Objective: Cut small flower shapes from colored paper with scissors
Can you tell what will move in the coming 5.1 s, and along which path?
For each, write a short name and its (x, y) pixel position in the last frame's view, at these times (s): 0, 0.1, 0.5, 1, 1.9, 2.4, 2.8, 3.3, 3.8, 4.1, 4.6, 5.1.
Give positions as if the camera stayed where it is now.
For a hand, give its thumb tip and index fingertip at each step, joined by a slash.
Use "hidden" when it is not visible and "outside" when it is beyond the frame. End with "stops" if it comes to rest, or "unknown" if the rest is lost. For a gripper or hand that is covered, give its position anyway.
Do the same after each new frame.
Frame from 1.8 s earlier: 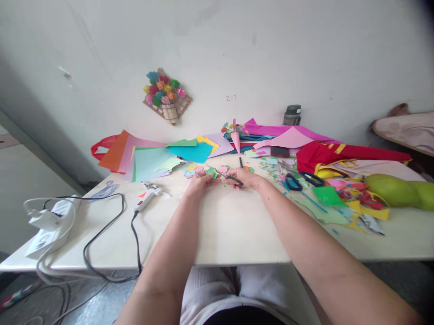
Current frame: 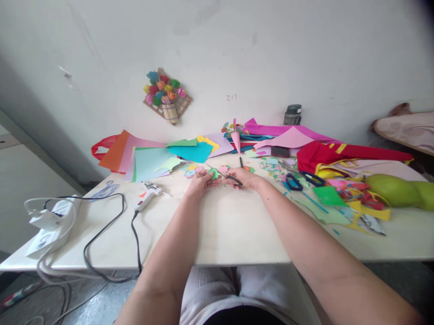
black-handled scissors: (227, 176) (227, 176) (227, 176) (231, 168) (229, 169) (229, 174) stops
small green paper piece: (214, 174) (214, 174) (212, 173) (220, 180) (217, 171) (212, 167) stops
left hand: (216, 173)/(214, 176) (216, 173)/(214, 175) (215, 174)/(211, 175) (223, 181)/(219, 179) (219, 175)/(213, 178) (214, 171)/(207, 174) stops
right hand: (222, 184)/(225, 183) (222, 184)/(225, 183) (223, 183)/(227, 181) (226, 176)/(226, 169) (224, 177)/(224, 169) (223, 179)/(229, 180) (223, 182)/(228, 183) stops

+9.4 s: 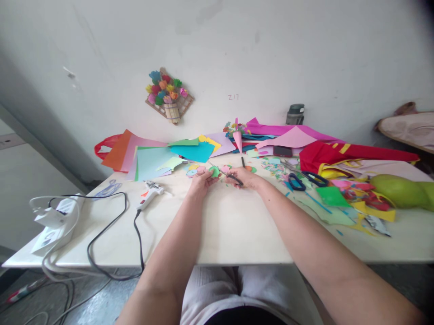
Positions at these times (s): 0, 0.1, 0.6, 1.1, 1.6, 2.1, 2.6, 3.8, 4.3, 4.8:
black-handled scissors: (229, 176) (229, 176) (229, 174) (233, 167) (231, 167) (231, 169) (230, 174) stops
small green paper piece: (214, 172) (214, 171) (214, 172) (221, 176) (226, 180) (220, 174) (214, 170) stops
left hand: (215, 170)/(213, 171) (215, 170)/(212, 171) (216, 170)/(212, 172) (223, 176)/(221, 174) (228, 180)/(224, 177) (223, 175)/(218, 175) (217, 170)/(212, 174) (214, 170)/(214, 170) stops
right hand: (222, 182)/(225, 181) (222, 183)/(226, 181) (223, 181)/(227, 179) (226, 175)/(229, 169) (228, 174)/(227, 168) (226, 176)/(226, 168) (224, 178)/(230, 179) (223, 185)/(229, 184) stops

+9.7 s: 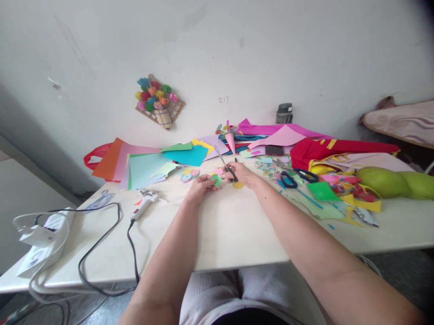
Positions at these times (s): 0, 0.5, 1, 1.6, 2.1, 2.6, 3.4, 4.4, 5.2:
black-handled scissors: (227, 168) (225, 169) (225, 168) (224, 170) (224, 172) (222, 177) stops
small green paper piece: (216, 181) (215, 177) (214, 177) (214, 178) (208, 172) stops
left hand: (217, 180)/(213, 181) (213, 177)/(211, 180) (212, 178)/(208, 180) (215, 179)/(211, 181) (210, 174)/(205, 177) (206, 173)/(203, 175) stops
right hand: (221, 178)/(223, 171) (220, 177)/(220, 169) (221, 176)/(222, 169) (220, 177)/(219, 169) (216, 178)/(222, 177) (216, 184)/(222, 184) (215, 186)/(222, 185) stops

